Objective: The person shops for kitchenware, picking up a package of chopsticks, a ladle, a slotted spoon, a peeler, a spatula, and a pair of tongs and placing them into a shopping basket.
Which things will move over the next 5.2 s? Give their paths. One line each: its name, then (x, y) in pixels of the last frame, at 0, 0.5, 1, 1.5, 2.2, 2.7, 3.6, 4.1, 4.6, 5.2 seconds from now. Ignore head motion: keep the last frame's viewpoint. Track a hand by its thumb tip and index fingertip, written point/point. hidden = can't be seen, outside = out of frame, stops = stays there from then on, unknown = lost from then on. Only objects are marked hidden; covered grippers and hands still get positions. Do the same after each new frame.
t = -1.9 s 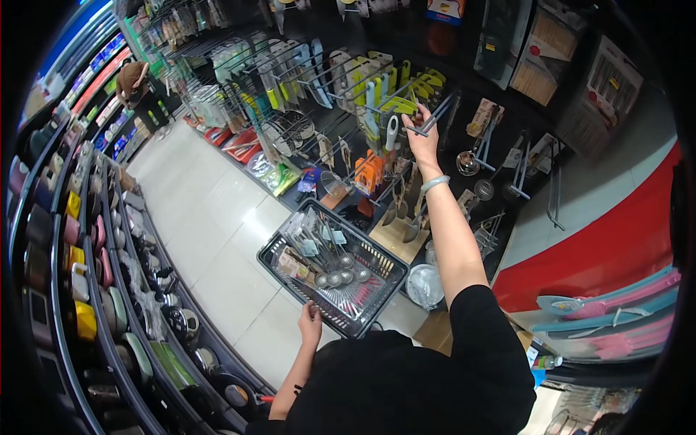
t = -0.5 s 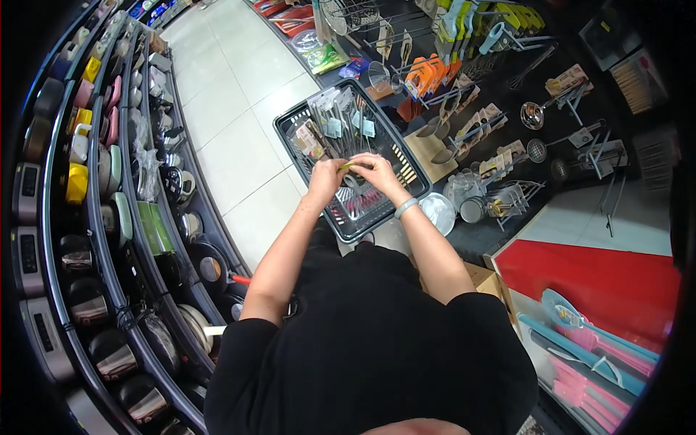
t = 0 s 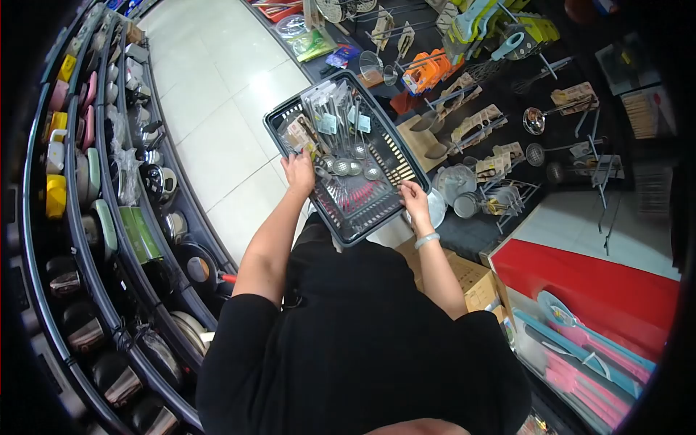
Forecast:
white-handled utensil on green card: (300, 156) (299, 139) (300, 132) stops
blue-handled utensil on green card: (511, 43) (511, 43) (514, 41) (503, 48) (364, 146) (326, 166) (309, 152) stops
white-handled utensil on green card: hidden hidden hidden hidden (522, 41) (522, 41) (524, 39) (521, 39) (474, 50) (356, 158)
left hand: (309, 162)/(308, 160) (307, 152)/(304, 131) (320, 186)/(310, 162) (325, 183)/(320, 165) (355, 139)/(349, 115) (322, 159)/(318, 160) (308, 174)/(297, 151) (322, 183)/(321, 171) (337, 170)/(335, 161) (348, 149)/(344, 144)
right hand: (402, 187)/(400, 182) (444, 126)/(447, 117) (530, 39)/(548, 47) (524, 35)/(521, 34) (366, 131)/(364, 125) (411, 140)/(410, 133) (535, 35)/(559, 46) (535, 31)/(535, 29) (503, 38)/(496, 27) (355, 151)/(353, 144)

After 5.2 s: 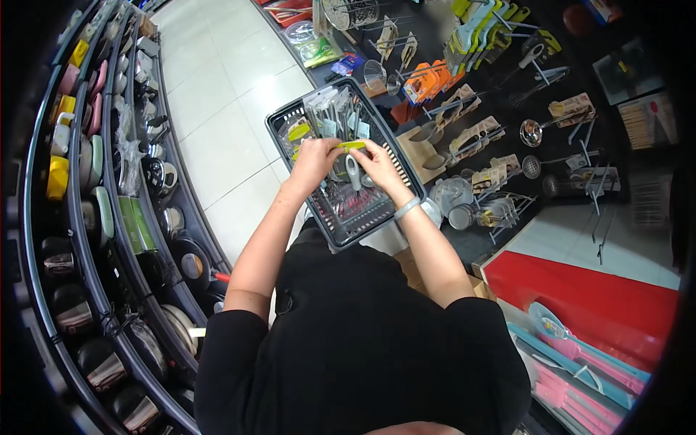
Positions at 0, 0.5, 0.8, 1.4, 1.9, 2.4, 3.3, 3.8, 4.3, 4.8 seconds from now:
white-handled utensil on green card: (352, 162) (322, 173) stops
bunch of blue and green graters: (472, 35) (472, 35) (472, 35) (472, 35) (482, 31) (483, 33) (433, 44) (377, 121) (369, 172) (364, 174)
left hand: (343, 151)/(340, 145) (306, 167)/(306, 170) (302, 166)/(301, 157) (373, 111)/(374, 104) (360, 172)/(362, 170) (327, 166)/(328, 165) (349, 192)/(350, 189) (329, 185)/(331, 183) (349, 168)/(342, 141) (313, 205)/(313, 197)
right hand: (350, 153)/(348, 147) (403, 196)/(414, 188) (384, 208)/(418, 202) (391, 210)/(423, 197) (460, 25)/(513, 34) (471, 18)/(507, 15) (419, 22)/(452, 20) (358, 113)/(390, 96) (351, 169)/(381, 163) (350, 165)/(376, 168)

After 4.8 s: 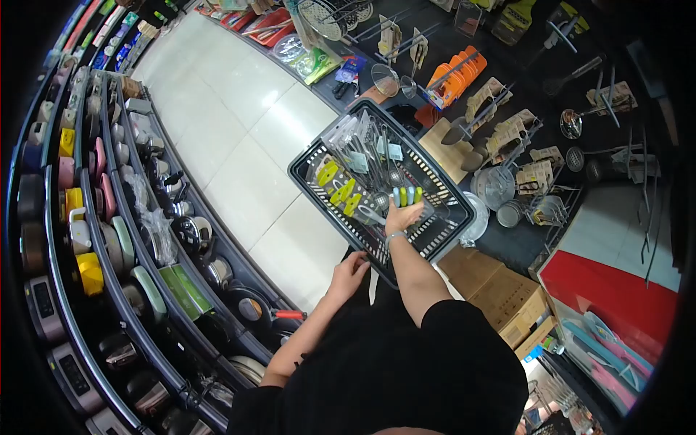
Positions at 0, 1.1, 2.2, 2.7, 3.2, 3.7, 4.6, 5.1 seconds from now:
bunch of blue and green graters: (407, 200) (389, 204) stops
pair of carded mesh strainers: (526, 212) (526, 212) (526, 212) (530, 207) (530, 211) (532, 211) (532, 222) (529, 227)
left hand: (367, 264)/(365, 254) (374, 252)/(368, 231) (382, 275)/(378, 247) stops
right hand: (391, 198)/(419, 196) (444, 232)/(460, 217) (563, 237)/(572, 231) (555, 220)/(563, 209) (558, 221)/(563, 217) (560, 220)/(570, 210) (556, 235)/(562, 233) (556, 236)/(561, 232)

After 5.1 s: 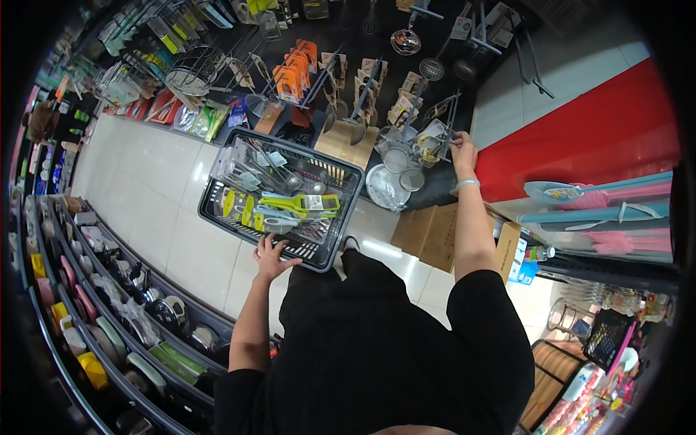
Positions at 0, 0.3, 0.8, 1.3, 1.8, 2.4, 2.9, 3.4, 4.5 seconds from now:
pair of carded mesh strainers: (424, 154) (423, 155) (426, 180) (420, 187) (404, 188) (322, 174) (305, 179) (287, 175) (287, 175)
single carded mesh strainer: hidden hidden (418, 146) (418, 146) (418, 146) (418, 146) (418, 146) (418, 146) (421, 178)
right hand: (451, 144)/(455, 138) (450, 147)/(452, 140) (451, 153)/(453, 149) (448, 159)/(449, 153) (431, 177)/(434, 174) (329, 147)/(320, 140) (278, 158)/(274, 155) (294, 156)/(287, 142) (450, 152)/(451, 149)

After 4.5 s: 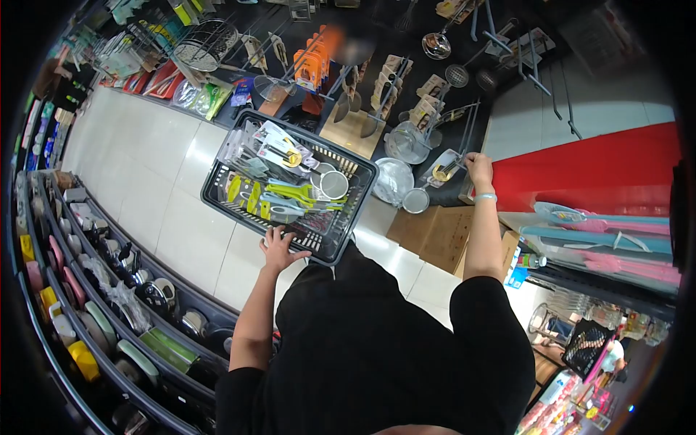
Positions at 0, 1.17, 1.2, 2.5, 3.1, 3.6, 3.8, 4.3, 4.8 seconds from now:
single carded mesh strainer: (434, 181) (328, 177) (326, 177) (317, 184) stops
wire skimmer on beige card: (419, 125) (419, 125) (419, 125) (417, 123) (397, 180) (355, 154) (324, 165) (290, 160) (290, 160)
right hand: (466, 160)/(467, 157) (319, 160)/(312, 157) (316, 161)/(311, 158) (435, 119)/(436, 118) (420, 176)/(418, 176) (384, 147)/(378, 143) (325, 153)/(326, 152) (326, 151)/(327, 140) (437, 125)/(444, 118)

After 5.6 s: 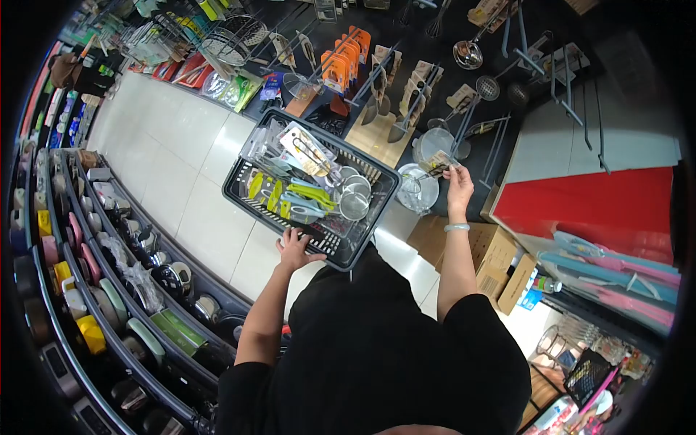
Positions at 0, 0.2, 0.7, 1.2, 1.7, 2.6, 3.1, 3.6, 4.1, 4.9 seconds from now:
wire skimmer on beige card: (430, 172) (426, 191) (361, 177) (340, 170) (322, 148) stops
black-handled mesh skimmer on card: (405, 114) (405, 114) (405, 114) (405, 114) (405, 114) (395, 124) (388, 154) (395, 166) (391, 207) (303, 222)
right hand: (451, 167)/(450, 166) (449, 188)/(448, 186) (382, 173)/(379, 167) (333, 155)/(332, 146) (400, 157)/(401, 152) (413, 118)/(410, 115) (399, 154)/(395, 148) (426, 171)/(411, 161) (468, 180)/(454, 165) (281, 210)/(279, 207)

